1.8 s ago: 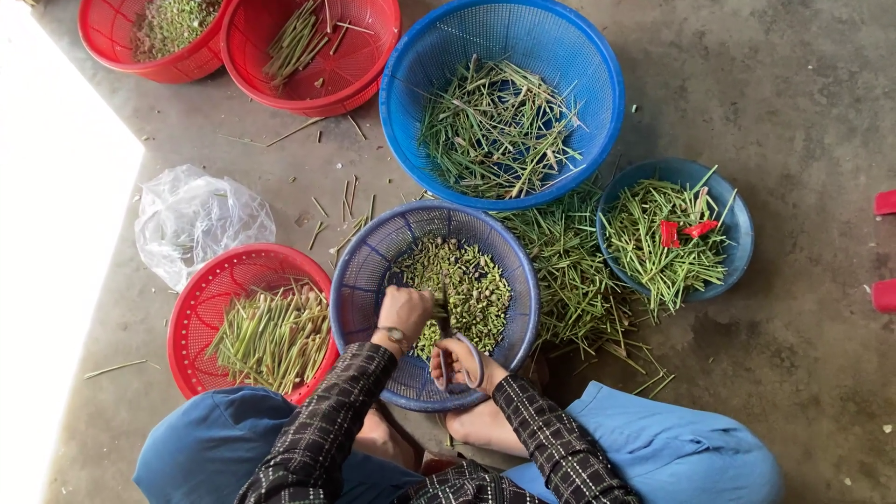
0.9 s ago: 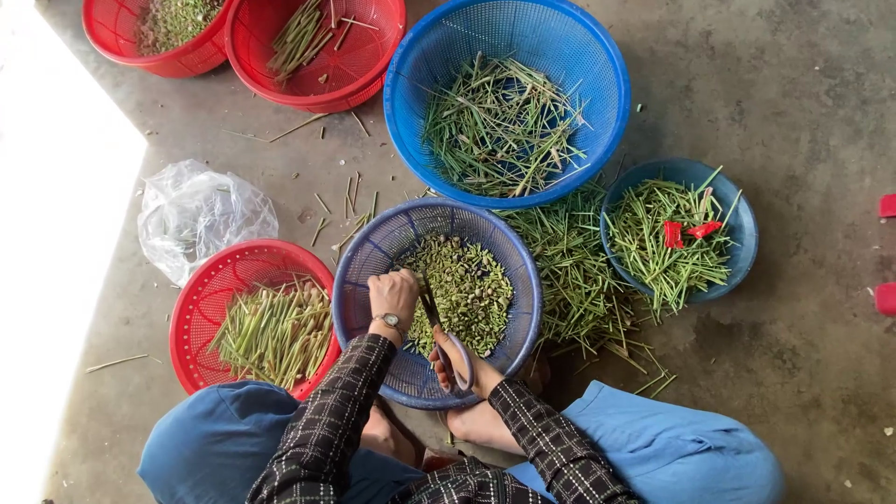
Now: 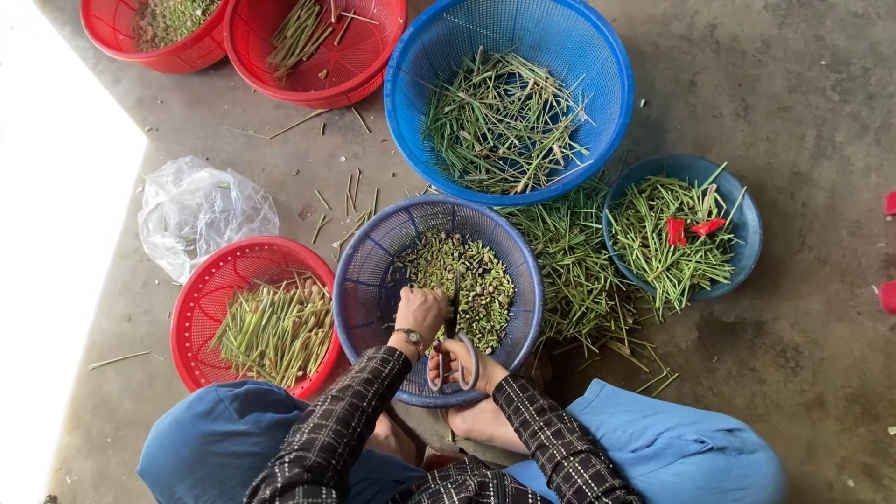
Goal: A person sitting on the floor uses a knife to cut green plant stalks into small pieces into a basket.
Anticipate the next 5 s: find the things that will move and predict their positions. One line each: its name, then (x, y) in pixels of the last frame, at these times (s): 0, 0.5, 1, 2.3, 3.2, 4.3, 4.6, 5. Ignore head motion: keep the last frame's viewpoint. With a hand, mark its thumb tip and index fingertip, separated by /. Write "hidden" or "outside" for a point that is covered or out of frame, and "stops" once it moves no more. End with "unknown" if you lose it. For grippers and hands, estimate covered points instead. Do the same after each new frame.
large scissors with gray handles: (451, 332) (453, 331) (434, 329) (447, 329) (483, 295) (449, 329) stops
short bunch of green stalks: (445, 304) (430, 289) (414, 279) (431, 297) (459, 328) (437, 296) (430, 291) (440, 302)
left hand: (433, 301)/(432, 305) (419, 284)/(418, 288) (402, 272)/(402, 280) (423, 292)/(419, 297) (450, 335)/(448, 333) (427, 296)/(425, 296) (417, 291)/(416, 292) (429, 302)/(430, 299)
right hand: (431, 345)/(431, 358) (445, 345)/(449, 358) (435, 326)/(433, 364) (440, 345)/(444, 356) (463, 301)/(474, 313) (434, 333)/(437, 353) (443, 350)/(444, 365) (444, 344)/(447, 359)

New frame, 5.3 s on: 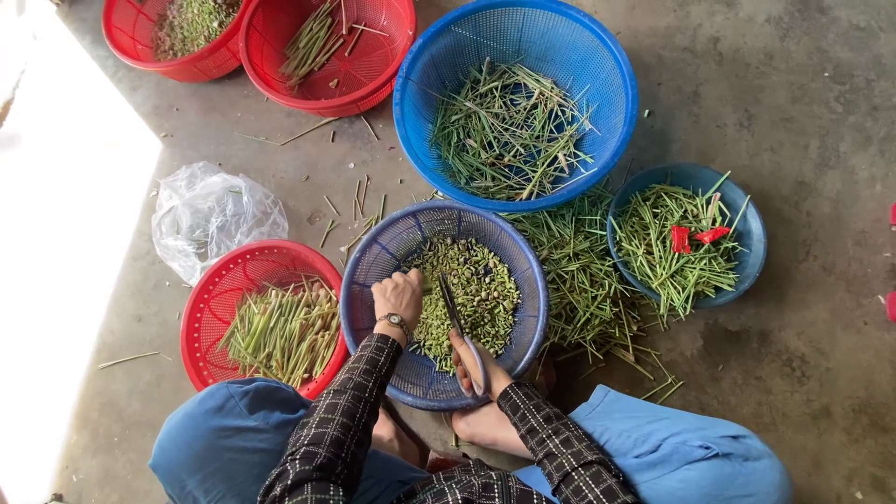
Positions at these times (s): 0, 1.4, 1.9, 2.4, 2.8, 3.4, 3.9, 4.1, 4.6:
large scissors with gray handles: (458, 329) (451, 336) (439, 337) (449, 336) (446, 339) (449, 338) (441, 333) (448, 333) (447, 338)
short bunch of green stalks: (423, 286) (440, 301) hidden hidden hidden hidden hidden hidden hidden
left hand: (410, 286)/(409, 287) (432, 303)/(430, 304) (407, 290)/(406, 289) (431, 301)/(432, 302) (424, 300)/(422, 302) (431, 305)/(427, 305) (418, 295)/(418, 294) (431, 304)/(429, 302) (423, 296)/(420, 301)
right hand: (455, 330)/(456, 363) (445, 350)/(444, 363) (436, 335)/(439, 368) (438, 353)/(437, 365) (444, 356)/(443, 370) (443, 350)/(446, 366) (438, 330)/(440, 367) (439, 338)/(441, 363) (444, 361)/(449, 370)

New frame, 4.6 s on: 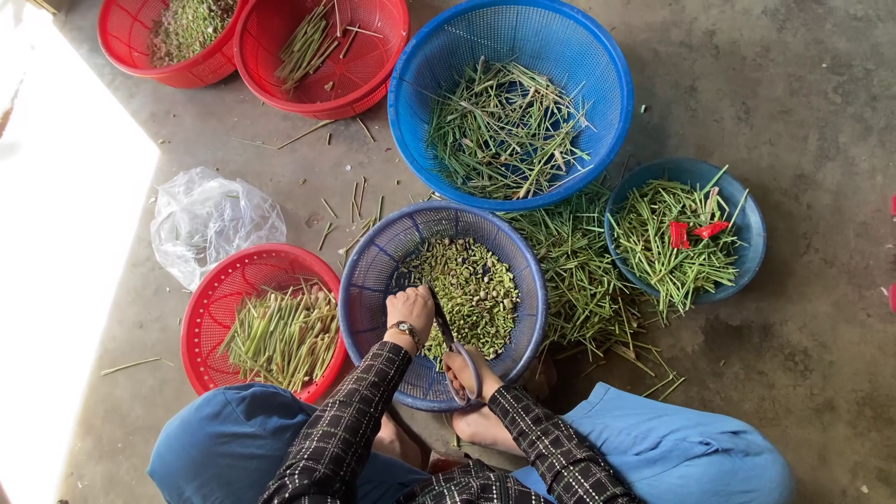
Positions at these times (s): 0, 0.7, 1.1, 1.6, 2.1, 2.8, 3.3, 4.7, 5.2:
large scissors with gray handles: (448, 339) (467, 319) (460, 328) (456, 332) (453, 339) (458, 333) (454, 334) (454, 338) (460, 330)
short bunch of green stalks: hidden (421, 290) (422, 300) (422, 312) (416, 313) (414, 297) (415, 306) (409, 301) (414, 284)
left hand: (423, 297)/(420, 302) (426, 296)/(422, 284) (437, 310)/(425, 319) (434, 324)/(418, 327) (428, 327)/(423, 338) (424, 304)/(419, 307) (430, 328)/(415, 329) (425, 314)/(411, 323) (419, 283)/(418, 289)
right hand: (445, 361)/(450, 370) (455, 323)/(471, 344) (446, 338)/(469, 329) (443, 352)/(467, 345) (445, 357)/(463, 351) (449, 341)/(469, 340) (439, 348)/(466, 343) (443, 348)/(467, 354) (454, 339)/(471, 345)

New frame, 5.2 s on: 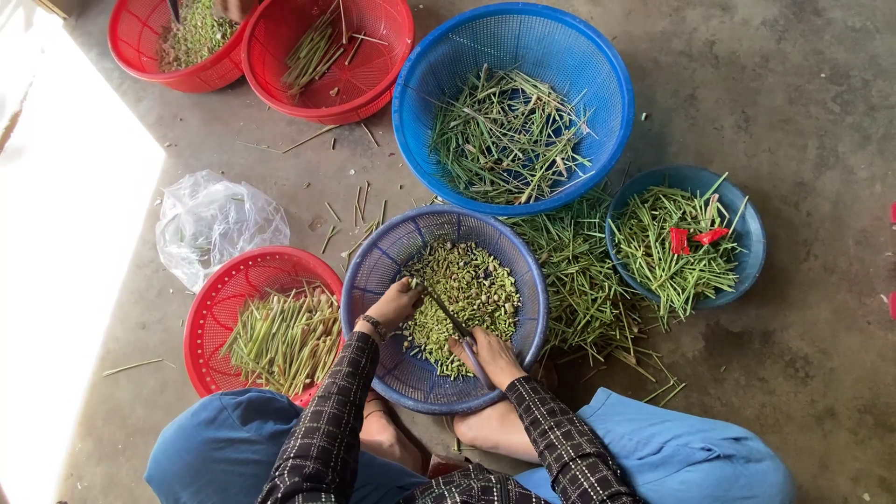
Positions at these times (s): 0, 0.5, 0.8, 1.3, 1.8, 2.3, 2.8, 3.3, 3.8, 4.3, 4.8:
left hand: (421, 285)/(420, 291) (428, 316)/(429, 329) (431, 318)/(424, 332) (424, 302)/(421, 313) (425, 316)/(430, 325) (422, 303)/(422, 312) (426, 316)/(432, 322) (420, 305)/(423, 312) (419, 317)/(429, 326) (423, 308)/(426, 323) (420, 309)/(428, 319)

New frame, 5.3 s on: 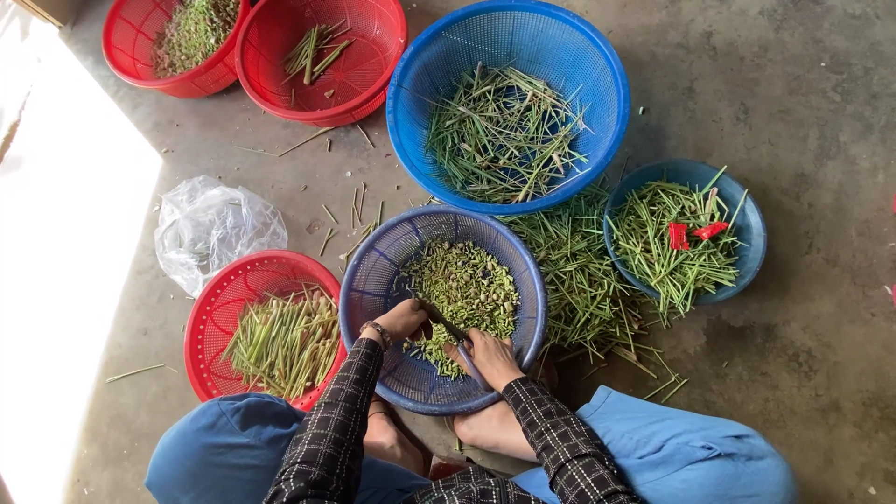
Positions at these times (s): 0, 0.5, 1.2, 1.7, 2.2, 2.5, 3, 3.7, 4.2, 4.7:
large scissors with gray handles: (456, 333) (492, 319) (481, 318) (460, 340) (457, 342) (458, 342) (457, 346) (477, 341) (480, 343) (474, 337)
left hand: (423, 316)/(437, 322) (447, 275)/(435, 271) (434, 283)/(435, 278) (422, 310)/(418, 307) (428, 311)/(424, 304) (426, 313)/(429, 310) (425, 316)/(428, 314) (410, 314)/(417, 302) (312, 333)/(285, 329) (311, 330)/(301, 321)
right hand: (460, 352)/(467, 349) (475, 326)/(496, 343) (475, 326)/(487, 341) (454, 349)/(470, 360) (443, 351)/(470, 361) (448, 349)/(474, 362) (456, 360)/(467, 367) (462, 345)/(486, 364) stops

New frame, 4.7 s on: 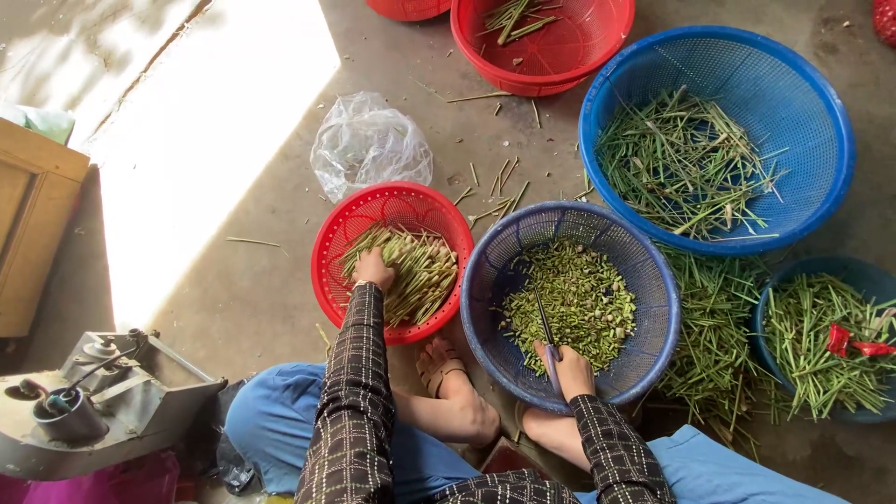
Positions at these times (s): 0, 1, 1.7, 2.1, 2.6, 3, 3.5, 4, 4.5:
large scissors with gray handles: (547, 337) (546, 338) (548, 338) (544, 336) (549, 353) (545, 350) (543, 348) (540, 352) (524, 345)
bunch of pale green stalks: (385, 262) (361, 228) (369, 235) (497, 302) (499, 284) (512, 311) (499, 292) (506, 303) (495, 296)
left hand: (391, 266)/(383, 255) (383, 222)/(374, 219) (389, 214)/(376, 215) (518, 320)/(512, 313) (521, 295)/(505, 297) (525, 331)/(509, 332) (516, 308)/(504, 311) (515, 320)/(506, 320) (501, 289)/(500, 286)
right hand: (536, 343)/(553, 370) (534, 345)/(550, 371) (531, 345)/(549, 370) (527, 333)/(545, 359) (553, 351)/(551, 372) (532, 349)/(537, 371) (531, 350)/(534, 372) (525, 349)/(537, 378) (528, 342)/(511, 368)

